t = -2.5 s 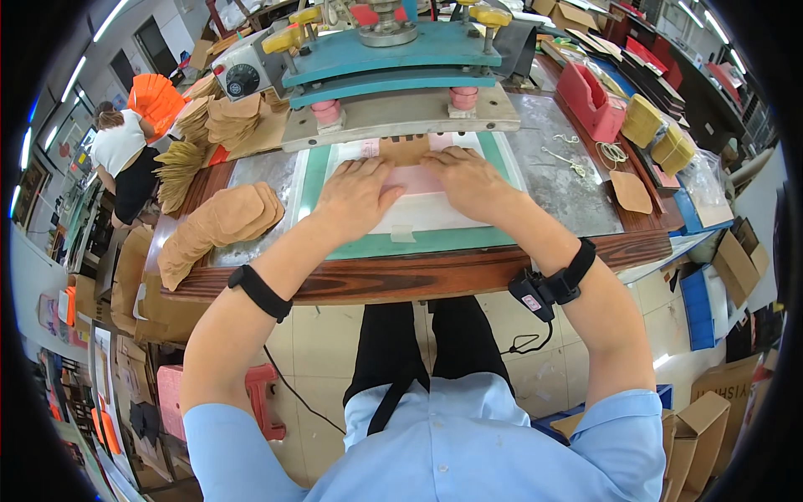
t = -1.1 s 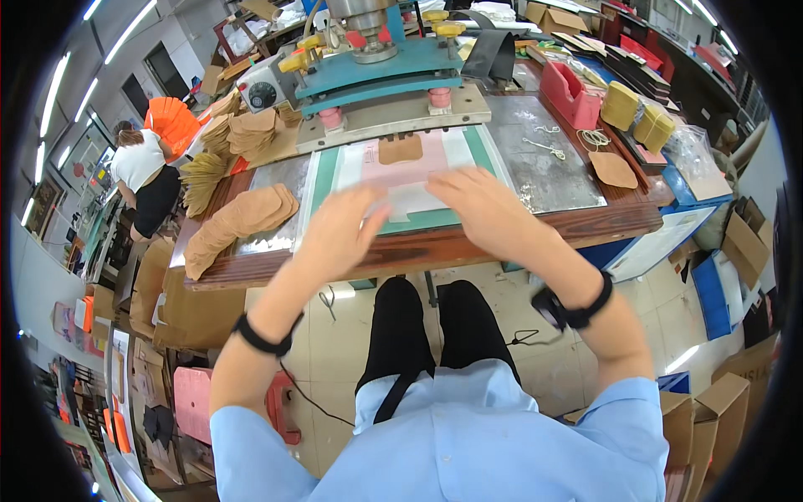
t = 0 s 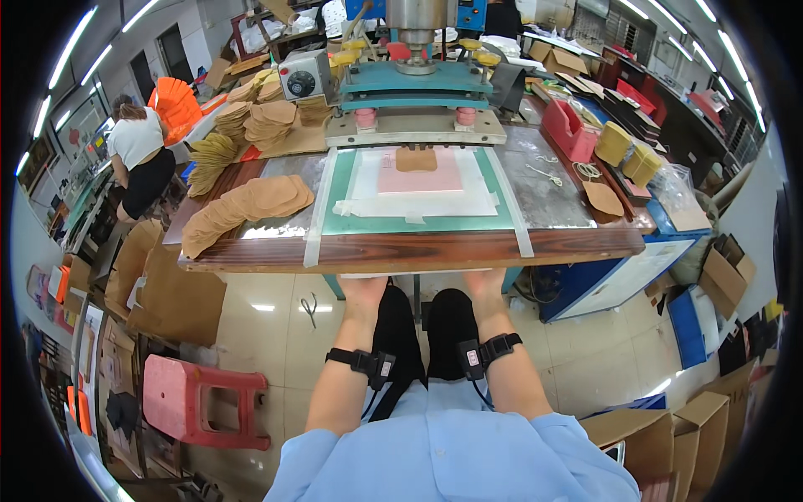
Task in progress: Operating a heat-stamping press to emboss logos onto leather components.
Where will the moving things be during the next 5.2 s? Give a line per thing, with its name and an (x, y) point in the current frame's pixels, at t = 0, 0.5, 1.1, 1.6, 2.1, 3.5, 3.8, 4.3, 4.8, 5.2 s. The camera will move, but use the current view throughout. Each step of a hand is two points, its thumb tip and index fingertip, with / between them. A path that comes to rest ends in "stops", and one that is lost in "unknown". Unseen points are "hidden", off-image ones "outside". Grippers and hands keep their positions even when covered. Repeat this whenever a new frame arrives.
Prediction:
right hand: (506, 239)/(488, 227) (498, 231)/(480, 218) stops

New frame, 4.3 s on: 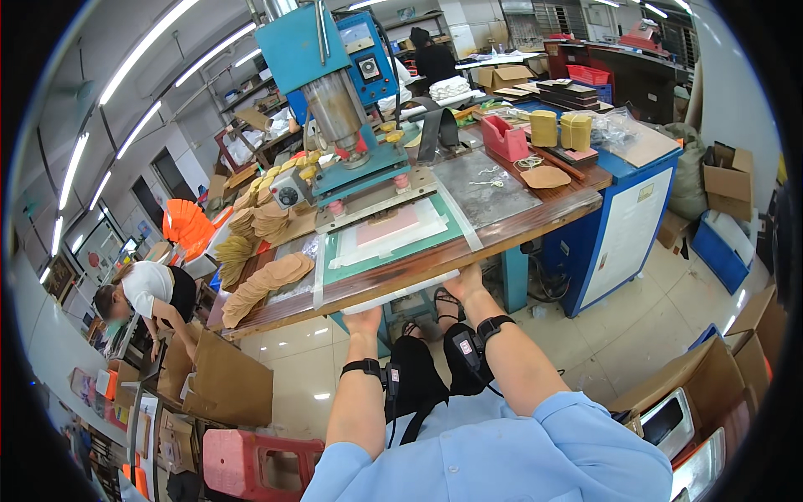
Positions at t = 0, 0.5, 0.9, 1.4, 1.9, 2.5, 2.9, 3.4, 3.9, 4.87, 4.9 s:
tan leather patch: (383, 216) (383, 216) (383, 216) (383, 216) (381, 216) (358, 256) (297, 262) stops
tan leather patch: (546, 177) (546, 177) (546, 177) (546, 177) (546, 177) (546, 177) (539, 181) (546, 180) (405, 222) (381, 216) (380, 215)
left hand: (343, 294)/(351, 276) (342, 293)/(351, 277) (342, 295)/(350, 279) (381, 315)/(395, 324) (368, 257)/(378, 261) (339, 255)/(339, 251) (295, 253)/(285, 241) (349, 266)/(349, 255) (349, 262)/(350, 256) (383, 244)/(377, 227) (383, 243)/(377, 226)
right hand: (467, 247)/(450, 241) (467, 249)/(451, 242) (467, 248)/(449, 242) (468, 275)/(456, 290) (384, 240)/(386, 226) (412, 252)/(403, 246) (537, 188)/(541, 182) (544, 181)/(547, 185) (413, 220)/(417, 222) (381, 240)/(384, 232) (382, 240)/(384, 231)

